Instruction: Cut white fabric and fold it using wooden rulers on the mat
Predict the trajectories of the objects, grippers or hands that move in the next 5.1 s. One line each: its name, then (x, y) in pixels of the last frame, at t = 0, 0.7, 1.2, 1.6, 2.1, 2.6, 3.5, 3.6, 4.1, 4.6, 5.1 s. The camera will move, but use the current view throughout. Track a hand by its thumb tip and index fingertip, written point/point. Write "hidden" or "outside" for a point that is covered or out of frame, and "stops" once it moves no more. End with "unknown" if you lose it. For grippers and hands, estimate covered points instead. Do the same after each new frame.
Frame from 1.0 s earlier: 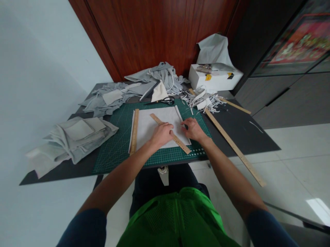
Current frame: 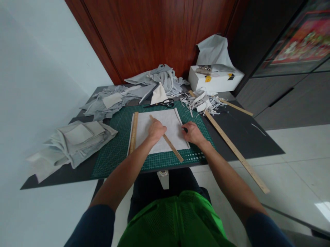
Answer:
short wooden ruler: (166, 137) (178, 132) (178, 134) (177, 134) (177, 134) (179, 134) (180, 132) stops
pink tailor's chalk: (184, 129) hidden hidden hidden (197, 134) stops
left hand: (163, 129)/(154, 119) (174, 123)/(174, 119) (174, 124)/(175, 123) (174, 128)/(174, 124) (173, 130)/(174, 121) (176, 130)/(175, 121) (179, 130)/(178, 121) (179, 130)/(178, 121) stops
right hand: (183, 131)/(180, 129) (183, 131)/(180, 128) (184, 129)/(181, 127) (176, 126)/(171, 119) (182, 128)/(178, 120) (184, 129)/(180, 120) (185, 129)/(180, 119) (182, 125)/(177, 116) stops

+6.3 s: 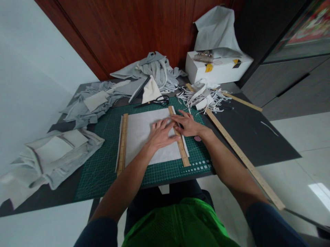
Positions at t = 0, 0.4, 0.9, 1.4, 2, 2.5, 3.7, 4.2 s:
pink tailor's chalk: (198, 138) (198, 138) (198, 138) (198, 138) (198, 138) (197, 137) (175, 110) (174, 108)
right hand: (177, 128)/(169, 117) (178, 127)/(175, 117) (180, 129)/(177, 118) (180, 129)/(177, 117) (182, 127)/(179, 116) (195, 139)/(193, 137) (174, 109)/(174, 111) (174, 107)/(175, 107)

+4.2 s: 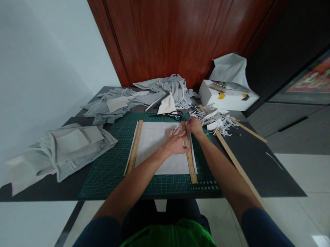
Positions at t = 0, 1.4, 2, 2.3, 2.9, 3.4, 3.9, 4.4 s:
pink tailor's chalk: (187, 123) (187, 124) (190, 127) (188, 124) (187, 126) (190, 133) (188, 130) (192, 143)
right hand: (187, 122)/(187, 122) (187, 123)/(186, 124) (188, 127)/(187, 127) (187, 124)/(186, 124) (188, 126)/(187, 127) (190, 133)/(189, 134) (189, 129)/(188, 129) (192, 142)/(190, 143)

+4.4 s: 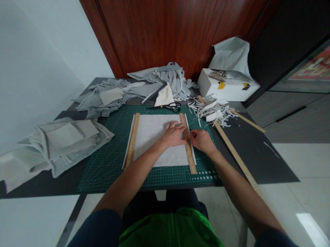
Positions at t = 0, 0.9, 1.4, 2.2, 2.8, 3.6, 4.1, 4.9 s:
pink tailor's chalk: (190, 135) (190, 135) (191, 142) (196, 156) (198, 164) hidden hidden hidden
left hand: (188, 142)/(187, 131) (187, 142)/(187, 133) (187, 141)/(187, 141) (189, 141)/(193, 138) (189, 141)/(192, 137) (185, 140)/(185, 136) stops
right hand: (190, 134)/(188, 135) (191, 134)/(189, 135) (193, 143)/(191, 144) (196, 156)/(194, 158) (199, 166)/(196, 166) (197, 130)/(193, 127) (188, 134)/(184, 126) (190, 132)/(185, 126)

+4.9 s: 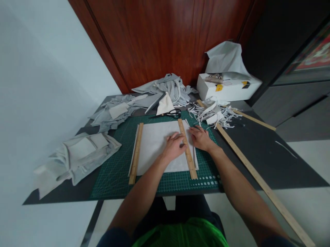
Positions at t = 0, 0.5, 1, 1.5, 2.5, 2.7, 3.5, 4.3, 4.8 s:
short wooden ruler: (187, 148) (186, 149) (187, 149) (192, 148) (194, 142) (195, 138) (199, 136) stops
black scissors: (169, 114) (169, 114) (169, 114) (169, 114) (169, 114) (169, 114) hidden (172, 107) (152, 136)
left hand: (184, 145)/(187, 141) (180, 145)/(182, 142) (147, 144)/(149, 142) (138, 145)/(143, 142) (144, 147)/(146, 138) (146, 145)/(147, 137) (145, 143)/(145, 136) (144, 143)/(145, 136) (143, 129)/(146, 128)
right hand: (192, 136)/(187, 131) (186, 139)/(182, 135) (182, 141)/(184, 135) (189, 138)/(191, 136) (180, 141)/(180, 133) (182, 138)/(181, 130) unknown

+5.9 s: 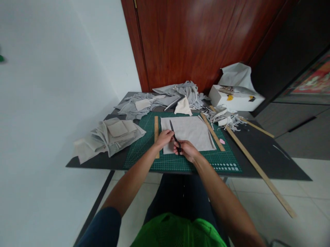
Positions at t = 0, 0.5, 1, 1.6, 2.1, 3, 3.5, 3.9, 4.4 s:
white rectangular fabric: (186, 134) (186, 133) (184, 132) (182, 133) (181, 135) (182, 127) stops
black scissors: (175, 139) (191, 136) (197, 124) (190, 124) (188, 135) (194, 132) (182, 147) (182, 152) (183, 154)
left hand: (174, 132)/(175, 136) (171, 147)/(173, 138) (173, 145)/(172, 135) (171, 140)/(170, 133) (170, 145)/(173, 139) (184, 135)/(183, 129) (176, 144)/(172, 143) (169, 144)/(170, 137) (168, 143)/(167, 140)
right hand: (172, 143)/(175, 146) (190, 144)/(191, 146) (202, 133)/(201, 131) (191, 133)/(191, 134) (191, 143)/(193, 140) (190, 134)/(191, 136) (180, 147)/(181, 152) (181, 155)/(182, 159) (182, 157)/(184, 162)

